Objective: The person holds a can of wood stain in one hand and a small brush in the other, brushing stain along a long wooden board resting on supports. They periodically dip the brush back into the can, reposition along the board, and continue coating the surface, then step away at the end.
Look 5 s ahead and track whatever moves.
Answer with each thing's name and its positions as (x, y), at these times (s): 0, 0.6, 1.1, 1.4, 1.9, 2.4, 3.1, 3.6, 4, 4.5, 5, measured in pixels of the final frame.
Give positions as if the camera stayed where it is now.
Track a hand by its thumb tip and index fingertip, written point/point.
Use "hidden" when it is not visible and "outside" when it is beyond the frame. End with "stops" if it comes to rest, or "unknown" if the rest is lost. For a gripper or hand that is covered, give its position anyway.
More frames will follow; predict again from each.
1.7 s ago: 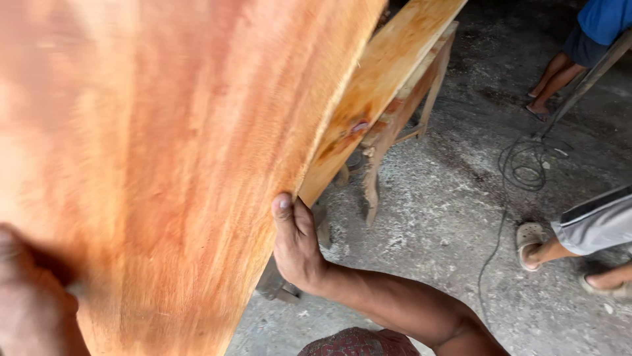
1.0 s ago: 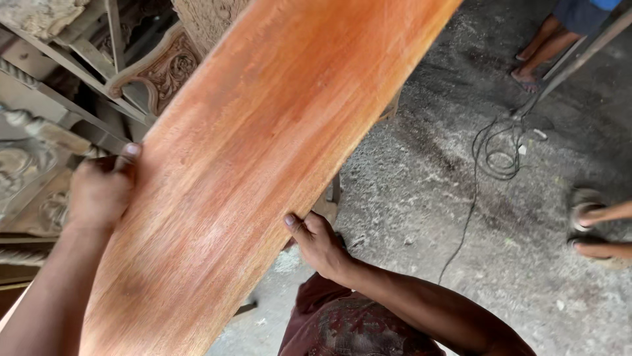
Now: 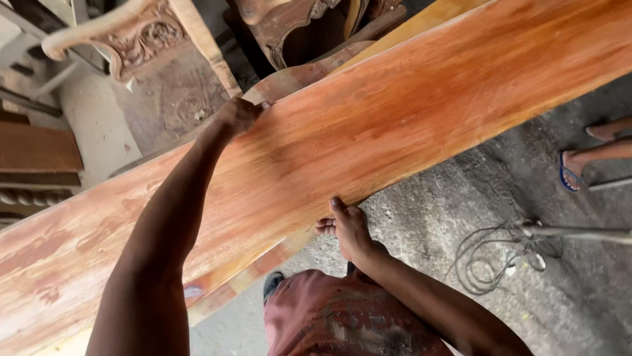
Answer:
long reddish wooden board: (301, 158) (319, 150) (332, 140) stops
open yellow can of wood stain: outside outside outside outside (382, 98) (383, 180) (347, 229) (368, 278) (327, 305) outside outside
small knife-like applicator (brush): hidden outside outside outside (455, 39) (458, 103) (361, 235) (389, 293) (362, 305) (243, 345) (211, 298)
left hand: (264, 112)/(271, 102) (278, 76)/(252, 65) outside outside (394, 107)/(360, 69) (415, 179)/(369, 174) (360, 256)/(321, 227) (384, 310)/(346, 285) (344, 334)/(294, 321) outside outside
right hand: (337, 201)/(327, 208) (396, 128)/(395, 134) outside outside (485, 42)/(486, 34) (477, 100)/(468, 96) (384, 242)/(366, 226) (401, 278)/(394, 278) (397, 293)/(384, 288) (262, 346)/(260, 334) (235, 304)/(222, 295)

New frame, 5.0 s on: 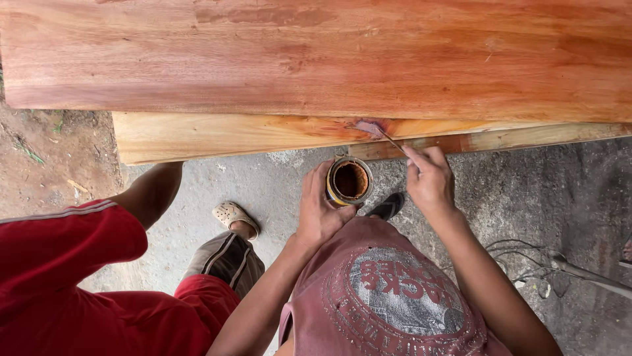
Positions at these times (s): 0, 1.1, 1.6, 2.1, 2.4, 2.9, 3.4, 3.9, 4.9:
open yellow can of wood stain: (348, 182) (308, 172) (282, 185) (281, 185) (299, 163) (320, 160) (324, 166) (323, 164) (327, 151)
small knife-like applicator (brush): (394, 143) (381, 154) (324, 130) (340, 158) (325, 177) (324, 163) (334, 165) (331, 163) (368, 180)
left hand: (354, 204)/(332, 162) (316, 193)/(291, 153) (296, 205)/(261, 169) (300, 202)/(253, 165) (312, 184)/(264, 142) (327, 185)/(294, 132) (326, 189)/(303, 138) (324, 189)/(304, 139) (330, 177)/(302, 126)
right hand: (410, 162)/(405, 147) (393, 171)/(389, 153) (345, 151)/(332, 137) (382, 176)/(365, 158) (370, 188)/(356, 171) (339, 188)/(332, 160) (345, 171)/(338, 161) (343, 170)/(335, 159) (411, 192)/(404, 184)

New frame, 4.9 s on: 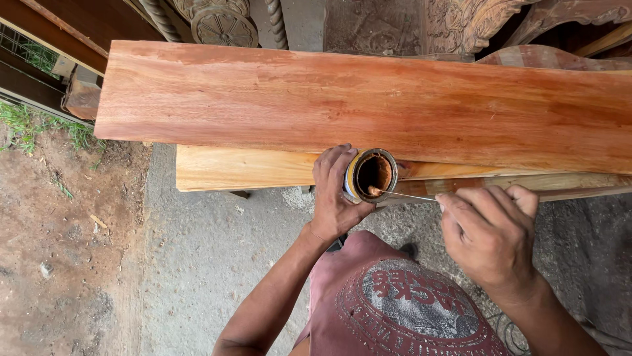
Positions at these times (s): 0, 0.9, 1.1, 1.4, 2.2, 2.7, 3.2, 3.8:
open yellow can of wood stain: (371, 175) (462, 199) (505, 203) (568, 209) outside outside outside outside
small knife-like applicator (brush): (410, 196) (493, 233) (555, 235) outside outside outside outside outside
left hand: (370, 199)/(353, 153) (456, 219)/(455, 173) (501, 226)/(497, 176) (576, 236)/(560, 187) outside outside outside outside
right hand: (447, 206)/(442, 198) (522, 250)/(525, 242) (573, 256)/(571, 248) outside outside outside outside outside

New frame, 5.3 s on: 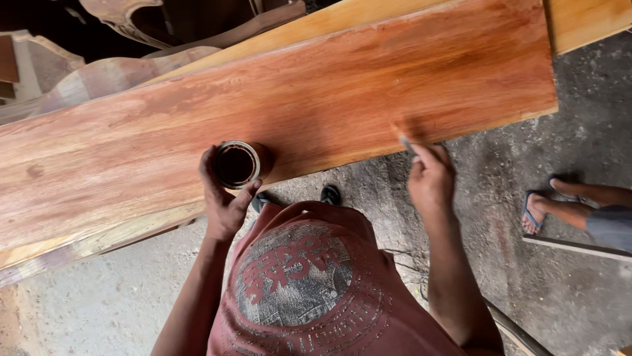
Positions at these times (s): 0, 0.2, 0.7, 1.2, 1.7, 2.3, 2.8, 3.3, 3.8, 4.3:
open yellow can of wood stain: (238, 165) (238, 165) (238, 164) (223, 193) (188, 171) (177, 156) (178, 155) (176, 155) stops
small knife-like applicator (brush): (406, 141) (446, 135) (370, 148) (295, 155) (306, 139) (253, 91) (230, 104) (244, 92) (224, 103) (232, 103)
left hand: (259, 182)/(213, 148) (259, 181)/(213, 147) (264, 182)/(208, 145) (248, 210)/(199, 179) (210, 186)/(163, 150) (194, 177)/(161, 129) (193, 176)/(160, 129) (189, 177)/(158, 129) stops
right hand: (416, 158)/(412, 146) (454, 157)/(450, 147) (384, 162)/(381, 151) (315, 163)/(309, 153) (319, 152)/(318, 140) (263, 112)/(255, 95) (245, 124)/(237, 108) (247, 109)/(244, 103) (235, 124)/(231, 110) (244, 111)/(247, 120)

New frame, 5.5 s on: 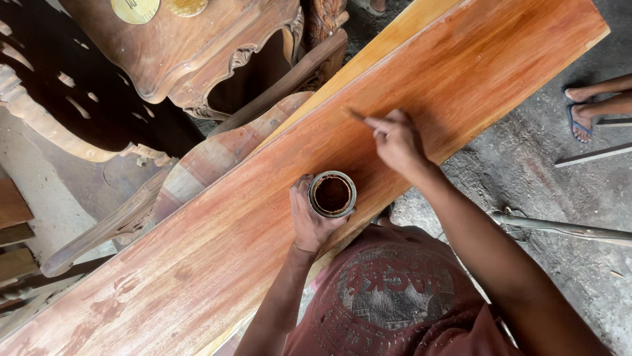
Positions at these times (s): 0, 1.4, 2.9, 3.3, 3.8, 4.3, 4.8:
open yellow can of wood stain: (332, 195) (367, 155) stops
small knife-like applicator (brush): (360, 117) (395, 84) (424, 57) (390, 92) (427, 50) (418, 57) (446, 123)
left hand: (354, 209)/(313, 178) (382, 173)/(348, 136) stops
right hand: (381, 130)/(372, 113) (408, 79)/(413, 72) (426, 70)/(425, 65) (411, 91)/(405, 81) (431, 51)/(438, 62) (423, 60)/(426, 44) (458, 143)/(452, 124)

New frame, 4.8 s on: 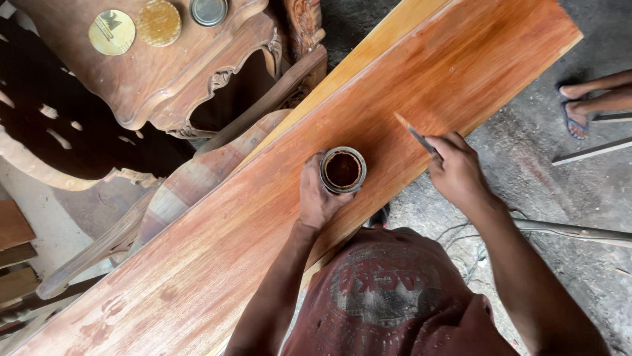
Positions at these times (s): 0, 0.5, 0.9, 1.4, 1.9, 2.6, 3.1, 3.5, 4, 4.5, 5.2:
open yellow can of wood stain: (343, 170) (370, 178) (368, 183) (392, 183) (393, 182) (395, 147) (415, 135) (417, 131) (410, 133) (411, 132) (418, 130)
small knife-like applicator (brush): (418, 136) (382, 173) (398, 182) (421, 199) (423, 204) (494, 163) (519, 96) (509, 91) (488, 111) (498, 101) (550, 67)
left hand: (356, 190)/(321, 152) (369, 194)/(354, 156) (365, 200)/(354, 161) (397, 199)/(378, 159) (401, 199)/(380, 157) (411, 170)/(381, 132) (436, 146)/(397, 113) (432, 137)/(402, 109) (424, 141)/(394, 112) (424, 141)/(399, 111) (435, 137)/(399, 103)
right hand: (431, 156)/(423, 138) (395, 190)/(391, 175) (424, 191)/(424, 183) (445, 212)/(445, 206) (442, 216)/(449, 214) (512, 180)/(512, 172) (535, 112)/(532, 99) (524, 111)/(522, 98) (507, 124)/(504, 108) (511, 121)/(503, 99) (562, 78)/(559, 74)

